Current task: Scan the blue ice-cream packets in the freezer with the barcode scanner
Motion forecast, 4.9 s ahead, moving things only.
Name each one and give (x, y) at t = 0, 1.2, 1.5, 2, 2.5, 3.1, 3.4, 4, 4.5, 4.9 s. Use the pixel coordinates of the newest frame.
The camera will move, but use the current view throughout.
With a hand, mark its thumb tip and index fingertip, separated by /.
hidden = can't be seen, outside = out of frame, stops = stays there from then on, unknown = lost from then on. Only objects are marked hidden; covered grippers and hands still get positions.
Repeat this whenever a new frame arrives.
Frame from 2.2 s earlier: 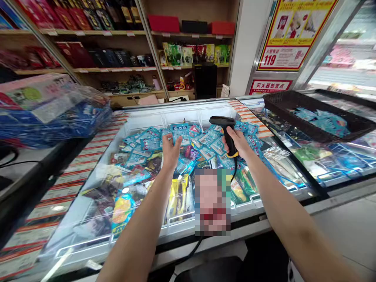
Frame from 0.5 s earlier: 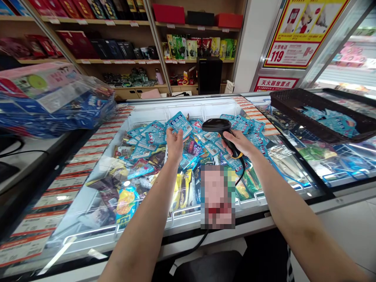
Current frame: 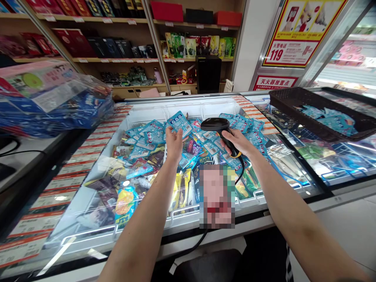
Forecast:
black and yellow barcode scanner: (222, 132) (233, 125) (234, 121) (241, 130) (237, 130) (237, 130) (236, 130) (233, 131) (230, 133) (229, 133)
blue ice-cream packet: hidden hidden hidden hidden hidden (200, 131) (198, 128) (193, 128) stops
right hand: (223, 132)/(220, 138) (233, 123)/(231, 129) (235, 120)/(232, 124) (242, 124)/(237, 133) (236, 125)/(234, 134) (235, 125)/(233, 136) (235, 126)/(233, 136) (233, 129)/(231, 138) (230, 134)/(229, 143) (229, 135)/(228, 145)

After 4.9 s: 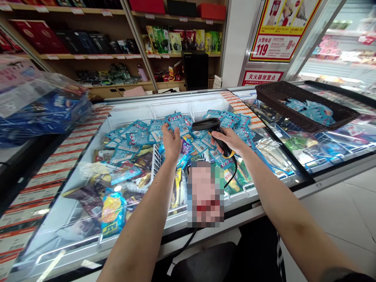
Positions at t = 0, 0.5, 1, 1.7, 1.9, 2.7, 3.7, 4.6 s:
black and yellow barcode scanner: (214, 131) (214, 131) (217, 128) (212, 122) stops
blue ice-cream packet: (177, 125) (177, 125) (166, 127) (159, 130) (159, 130) hidden hidden hidden
blue ice-cream packet: hidden hidden hidden hidden hidden hidden (188, 123) (165, 119)
left hand: (177, 127)/(170, 123) (177, 127)/(169, 123) (169, 131)/(160, 124) (183, 136)/(185, 133) (176, 137)/(179, 133) (195, 124)/(186, 126) (195, 120)/(196, 120) (167, 119)/(167, 121)
right hand: (213, 133)/(213, 143) (213, 133)/(214, 142) (217, 127)/(216, 137) (213, 119)/(209, 126) stops

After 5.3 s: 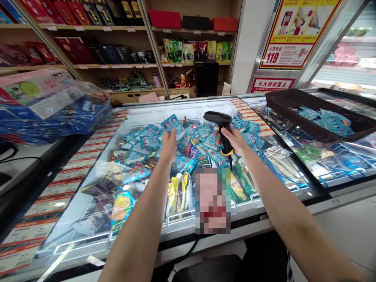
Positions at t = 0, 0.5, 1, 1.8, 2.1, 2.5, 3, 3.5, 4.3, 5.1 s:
black and yellow barcode scanner: (222, 126) (221, 126) (218, 133) (216, 134) (221, 131) (222, 131) stops
blue ice-cream packet: (173, 126) (170, 127) (173, 129) (174, 128) (172, 128) (168, 130) (168, 134) hidden hidden hidden
right hand: (223, 128)/(219, 132) (223, 128)/(218, 133) (219, 133)/(216, 138) (217, 135)/(215, 144) (222, 130)/(218, 136) (223, 129)/(219, 137) stops

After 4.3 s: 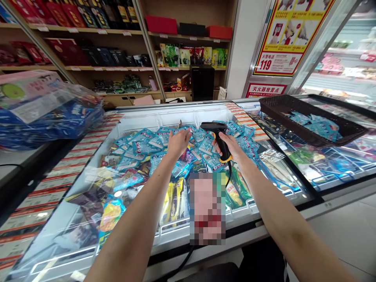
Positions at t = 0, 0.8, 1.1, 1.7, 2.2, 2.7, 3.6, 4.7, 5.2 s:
black and yellow barcode scanner: (219, 136) (218, 135) (218, 136) (219, 136) (214, 139) (210, 141) (215, 139) (217, 141) (218, 143)
blue ice-cream packet: hidden (186, 132) (182, 130) (163, 130) (169, 136) (170, 136) (161, 137) hidden hidden
blue ice-cream packet: hidden hidden hidden hidden hidden hidden hidden (191, 145) (176, 141)
left hand: (191, 134)/(192, 133) (195, 136)/(186, 123) (186, 134)/(180, 122) (163, 131)/(155, 125) (166, 133)/(161, 126) (168, 135)/(163, 127) (181, 146)/(183, 137) (207, 146)/(200, 144) (178, 144)/(168, 144)
right hand: (220, 133)/(216, 143) (220, 133)/(215, 144) (220, 133)/(214, 143) (220, 133)/(215, 140) (214, 139)/(211, 147) (210, 144)/(210, 151) (215, 142)/(214, 149) stops

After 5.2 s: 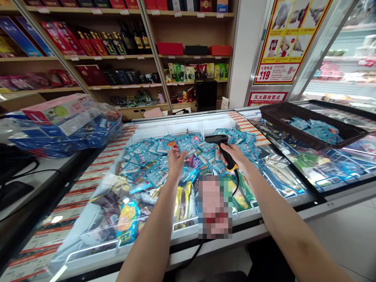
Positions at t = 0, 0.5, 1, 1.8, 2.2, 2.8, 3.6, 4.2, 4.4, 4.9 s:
black and yellow barcode scanner: (222, 146) (218, 149) (215, 151) (220, 147) (221, 146) (224, 144) (224, 144) (224, 144) (222, 144) (219, 146)
blue ice-cream packet: (186, 146) (181, 146) (181, 145) (169, 149) (164, 151) hidden hidden hidden hidden hidden
blue ice-cream packet: hidden hidden hidden hidden hidden (199, 153) (194, 151) (188, 148) (179, 145) (179, 144)
right hand: (221, 144)/(220, 150) (218, 150)/(218, 157) (214, 153)/(216, 158) (219, 147)/(218, 154) (220, 146)/(220, 153) (222, 143)/(222, 151) (222, 143)/(222, 150) (223, 143)/(222, 151) (222, 145)/(221, 151) (219, 149)/(219, 155)

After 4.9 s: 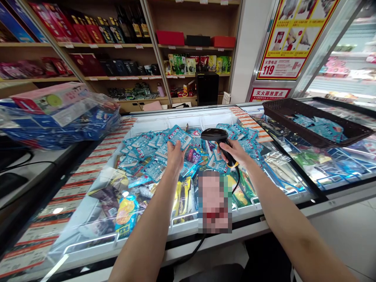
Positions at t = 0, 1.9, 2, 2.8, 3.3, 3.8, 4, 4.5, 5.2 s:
black and yellow barcode scanner: (221, 142) (222, 141) (225, 139) (224, 139) (223, 139) (220, 142) (219, 143) (218, 144) (233, 135)
blue ice-cream packet: (179, 139) hidden (157, 140) (159, 148) (159, 148) (159, 148) (159, 148) (159, 148) hidden
blue ice-cream packet: hidden hidden hidden (194, 142) (188, 136) (186, 140) (186, 140) (187, 139) (167, 141)
right hand: (221, 144)/(221, 150) (222, 143)/(221, 148) (225, 140)/(223, 147) (224, 140)/(222, 148) (223, 140)/(221, 147) (221, 144)/(220, 150) (219, 145)/(218, 151) (219, 147)/(216, 151) (234, 132)/(230, 138)

